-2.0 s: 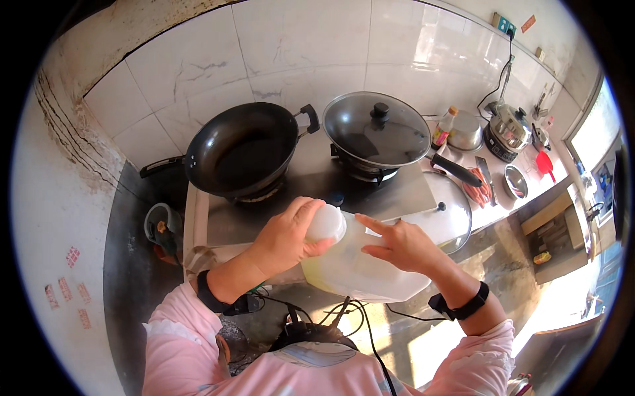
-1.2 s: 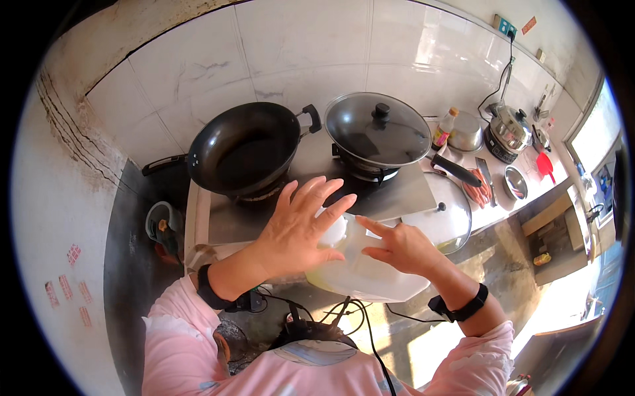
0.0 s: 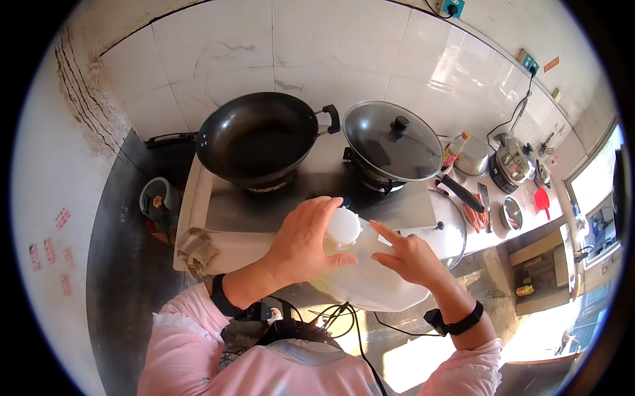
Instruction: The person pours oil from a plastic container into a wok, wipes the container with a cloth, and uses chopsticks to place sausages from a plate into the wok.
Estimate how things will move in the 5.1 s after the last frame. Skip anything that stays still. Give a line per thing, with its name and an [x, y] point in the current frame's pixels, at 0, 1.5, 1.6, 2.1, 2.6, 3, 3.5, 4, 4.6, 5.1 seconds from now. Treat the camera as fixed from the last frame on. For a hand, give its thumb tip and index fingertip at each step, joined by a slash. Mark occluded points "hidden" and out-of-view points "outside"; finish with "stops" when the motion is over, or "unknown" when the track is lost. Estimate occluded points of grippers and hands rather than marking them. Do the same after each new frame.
large translucent plastic oil jug: [367, 277] [379, 288] [378, 286] [390, 289] [380, 287] [390, 283] [374, 287] [341, 336] [362, 355] [316, 327]
white jug screw cap: [342, 226] [345, 232] [342, 234] [346, 230] [340, 227] [346, 230] [345, 223] [349, 254] [397, 323] [339, 307]
left hand: [345, 243]/[333, 194] [345, 245]/[351, 194] [341, 249]/[364, 202] [347, 248]/[350, 202] [320, 244]/[361, 210] [336, 251]/[342, 201] [325, 243]/[353, 199] [242, 295]/[236, 256] [234, 313]/[234, 299] [231, 315]/[228, 302]
right hand: [379, 261]/[378, 226] [375, 262]/[376, 226] [373, 264]/[374, 228] [374, 262]/[376, 227] [373, 261]/[374, 226] [374, 263]/[376, 227] [377, 260]/[379, 224] [382, 286]/[380, 247] [418, 346]/[424, 321] [358, 327]/[357, 307]

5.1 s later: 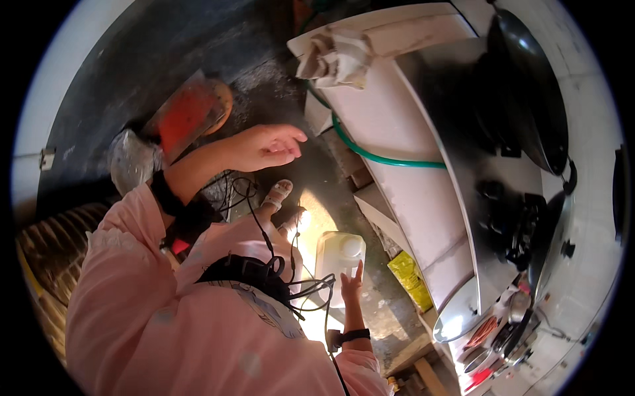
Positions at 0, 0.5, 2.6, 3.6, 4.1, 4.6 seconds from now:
large translucent plastic oil jug: [339, 265] [325, 187] [404, 283] hidden hidden hidden
white jug screw cap: [351, 247] [375, 169] hidden hidden hidden hidden
left hand: [280, 164]/[292, 147] [210, 180]/[215, 161] [406, 299]/[403, 291] [438, 387]/[431, 384] outside outside
right hand: [342, 280]/[362, 265] [358, 196]/[377, 187] [366, 362]/[368, 356] outside outside outside

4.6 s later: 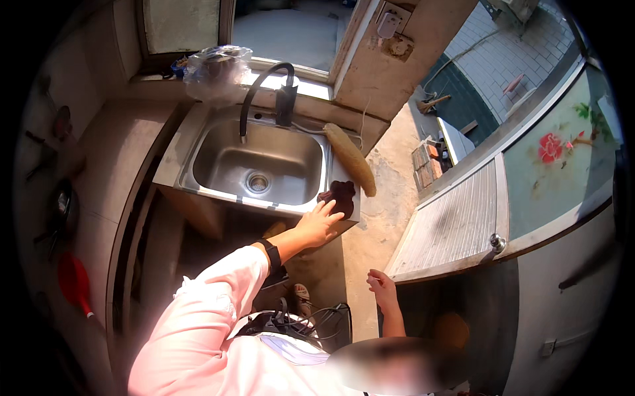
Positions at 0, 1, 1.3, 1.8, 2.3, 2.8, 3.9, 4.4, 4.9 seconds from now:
left hand: [334, 235]/[342, 214] [342, 190]/[342, 192] [317, 182]/[314, 185] [344, 192]/[344, 192] [347, 194]/[349, 195] [340, 182]/[338, 184] [324, 190]/[309, 174] [189, 347]/[179, 338] outside
right hand: [370, 279]/[370, 272] [344, 192]/[341, 189] [352, 182]/[344, 185] [344, 195]/[340, 186] [348, 180]/[347, 183] [347, 180]/[345, 182] [345, 194]/[341, 186] [298, 209]/[297, 204] [77, 174]/[81, 173]

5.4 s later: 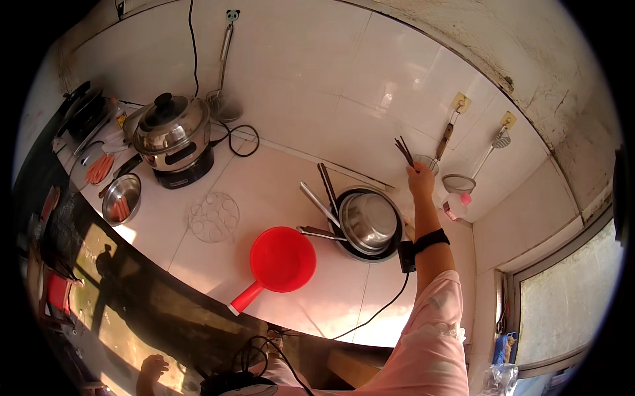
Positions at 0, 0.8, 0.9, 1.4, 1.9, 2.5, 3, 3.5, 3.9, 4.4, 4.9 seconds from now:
pair of dark chopsticks: [406, 153] [427, 148] [422, 148] [68, 318] hidden [83, 339] [97, 338] [89, 328] [94, 330] [106, 300] [106, 291]
left hand: [161, 360]/[162, 359] [164, 360]/[165, 356] [159, 353]/[160, 349] [91, 333]/[83, 311] unknown
right hand: [409, 167]/[414, 164] [427, 143]/[429, 140] [440, 137]/[441, 134] [61, 322]/[56, 313] [84, 307]/[85, 301] [215, 358]/[221, 356] [225, 315]/[226, 316] [212, 320]/[215, 322] [214, 321]/[215, 325] [335, 267]/[332, 269] [254, 259]/[253, 268]

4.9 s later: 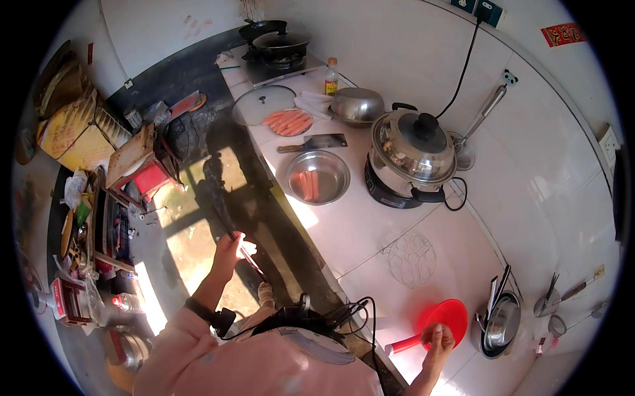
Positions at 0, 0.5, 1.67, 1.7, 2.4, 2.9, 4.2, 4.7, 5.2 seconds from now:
pair of dark chopsticks: [246, 255] [255, 194] [341, 194] [341, 193] [235, 110] [225, 90] [220, 70] [210, 62] [190, 92]
steel bowl with a few sausages: [317, 178] [317, 178] [318, 166] [316, 161] [211, 109] [204, 89] [211, 69] [221, 70] [224, 81]
left hand: [239, 237]/[243, 235] [251, 170]/[258, 174] [291, 174]/[303, 171] [290, 170]/[302, 166] [198, 128]/[207, 125] [191, 107]/[197, 105] [202, 80]/[208, 79] [213, 77]/[221, 77] [218, 85]/[229, 85]
right hand: [441, 325]/[430, 328] [290, 228]/[285, 205] [339, 193]/[343, 195] [340, 193]/[344, 195] [238, 105]/[241, 110] [226, 90]/[228, 92] [220, 68]/[222, 70] [213, 59]/[212, 63] [190, 86]/[195, 94]

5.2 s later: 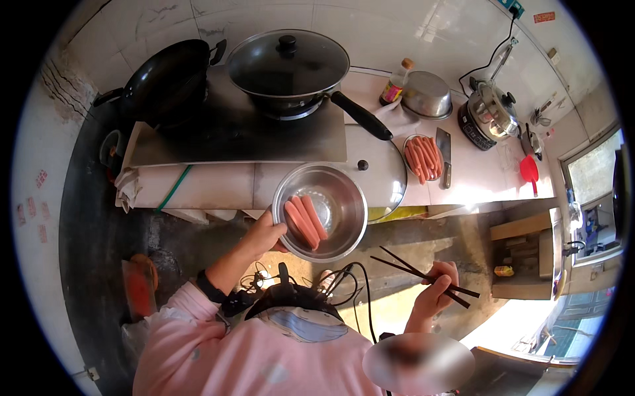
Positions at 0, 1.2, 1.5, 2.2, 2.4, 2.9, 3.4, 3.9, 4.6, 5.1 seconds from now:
pair of dark chopsticks: [425, 277] [401, 226] [375, 226] [446, 231] [440, 212] [440, 184] [437, 193] [458, 202] [463, 213] [438, 195]
steel bowl with a few sausages: [319, 212] [345, 207] [314, 210] [264, 207] [256, 212] [257, 226] [259, 221] [269, 219] [273, 214] [260, 228]
small plate piled with sausages: [423, 157] [423, 157] [423, 157] [423, 157] [423, 157] [426, 158] [430, 158] [460, 162] [476, 171] [477, 172]
left hand: [284, 229]/[288, 207] [317, 228]/[316, 216] [285, 233]/[286, 221] [239, 237]/[240, 228] [241, 244]/[241, 237] [252, 268]/[249, 264] [255, 263]/[251, 257] [262, 259]/[260, 254] [267, 254]/[264, 249] [256, 271]/[256, 267]
right hand: [443, 270]/[429, 266] [409, 226]/[403, 224] [387, 223]/[382, 221] [458, 207]/[452, 206] [446, 184]/[441, 186] [434, 170]/[431, 171] [433, 174]/[433, 176] [460, 184]/[462, 187] [470, 193]/[469, 194] [432, 191]/[433, 195]

